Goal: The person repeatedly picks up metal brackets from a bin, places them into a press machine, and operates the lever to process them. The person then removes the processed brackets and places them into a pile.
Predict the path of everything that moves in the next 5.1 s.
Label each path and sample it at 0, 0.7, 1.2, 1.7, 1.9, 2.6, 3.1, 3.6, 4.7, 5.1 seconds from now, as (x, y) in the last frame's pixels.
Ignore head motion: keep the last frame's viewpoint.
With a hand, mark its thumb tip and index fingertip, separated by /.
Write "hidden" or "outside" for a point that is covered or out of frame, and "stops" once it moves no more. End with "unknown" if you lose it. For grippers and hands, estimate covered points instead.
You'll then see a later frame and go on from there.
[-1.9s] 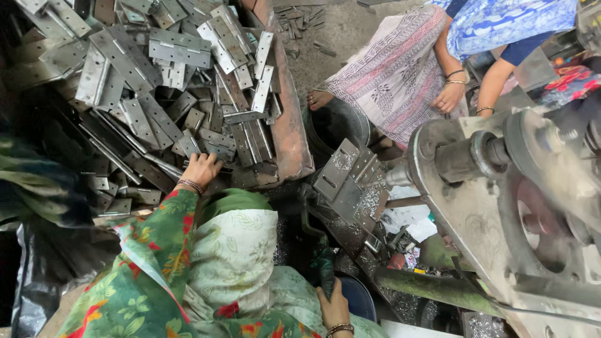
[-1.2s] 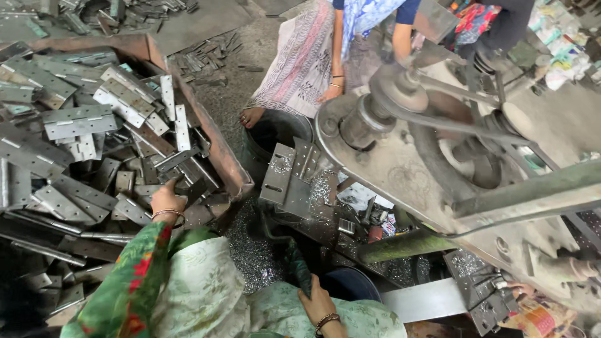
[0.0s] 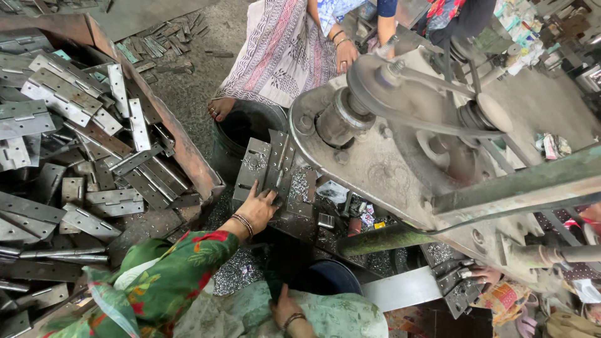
dark green wrapped lever handle: (274, 284) (276, 286) (286, 276) (289, 276) (284, 276) (286, 278) (284, 279) (286, 275) (291, 281) (285, 270)
steel hinge with holes: (282, 154) (278, 150) (281, 146) (283, 141) hidden hidden hidden hidden hidden hidden
steel hinge with holes: (273, 190) (272, 183) (276, 178) (278, 171) (276, 164) (282, 158) (281, 155) (265, 200) (280, 202) (278, 185)
left hand: (266, 214)/(277, 204) (271, 202)/(267, 192) (272, 201)/(268, 195) (273, 198)/(270, 194) (270, 191)/(268, 186) (272, 185)/(269, 178) (274, 185)/(270, 172) (262, 225)/(262, 212) (272, 208)/(269, 191) (272, 216)/(270, 200)
right hand: (270, 299)/(288, 280) (272, 300)/(287, 283) (283, 293)/(298, 275) (285, 292)/(299, 275) (282, 292)/(295, 276) (281, 292)/(296, 275) (277, 294)/(293, 274) (281, 290)/(295, 273) (283, 232)/(286, 212) (283, 281)/(294, 255)

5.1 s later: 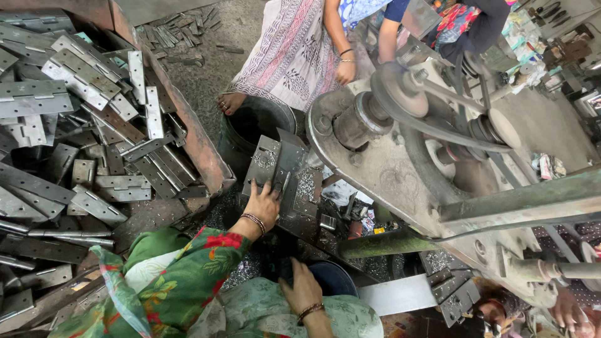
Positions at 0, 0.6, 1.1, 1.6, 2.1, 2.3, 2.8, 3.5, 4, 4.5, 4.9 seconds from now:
dark green wrapped lever handle: (285, 269) (287, 276) (285, 278) (281, 282) (281, 282) (285, 275) (295, 254) (296, 258) (297, 259) (289, 261) (283, 261)
steel hinge with holes: (285, 185) (285, 179) (288, 172) (292, 167) (301, 158) (293, 153) stops
steel hinge with holes: hidden hidden hidden hidden hidden hidden (126, 180) (133, 179) (155, 180) (146, 174) (246, 189)
left hand: (277, 215)/(276, 199) (276, 205)/(273, 197) (278, 197)/(276, 190) (283, 199)/(282, 187) (287, 188)/(285, 179) (286, 182)/(283, 163) (141, 202)/(143, 196) (134, 204)/(140, 193) (156, 195)/(149, 172) (143, 179)/(143, 161) (239, 168)/(240, 145)
right hand: (282, 280)/(295, 255) (283, 294)/(298, 271) (281, 296)/(297, 274) (275, 298)/(293, 276) (272, 292)/(290, 275) (277, 289)/(295, 268) (296, 275)/(308, 256) (297, 278)/(306, 259) (294, 278)/(306, 261) (290, 282)/(300, 265) (282, 280)/(296, 263)

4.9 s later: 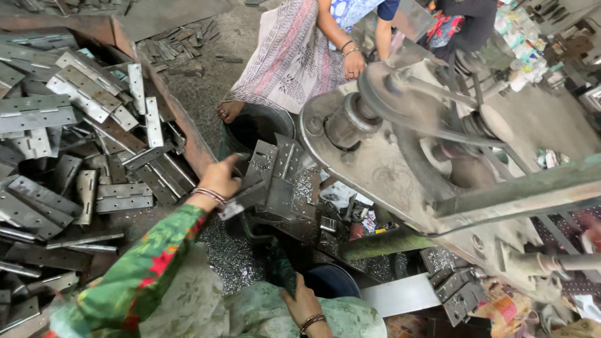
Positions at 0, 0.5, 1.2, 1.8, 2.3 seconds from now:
dark green wrapped lever handle: (284, 270) (286, 281) (274, 287) (275, 288) (284, 284)
steel hinge with holes: (243, 200) (272, 201) (275, 187) (283, 177) (282, 172)
left hand: (235, 180)/(236, 156) (275, 222)/(272, 206) (272, 213)/(283, 200) (278, 204)/(271, 197) (275, 195)/(273, 186)
right hand: (284, 290)/(297, 271) (282, 293)/(296, 275) (269, 298)/(287, 283) (270, 301)/(287, 284) (281, 303)/(296, 283)

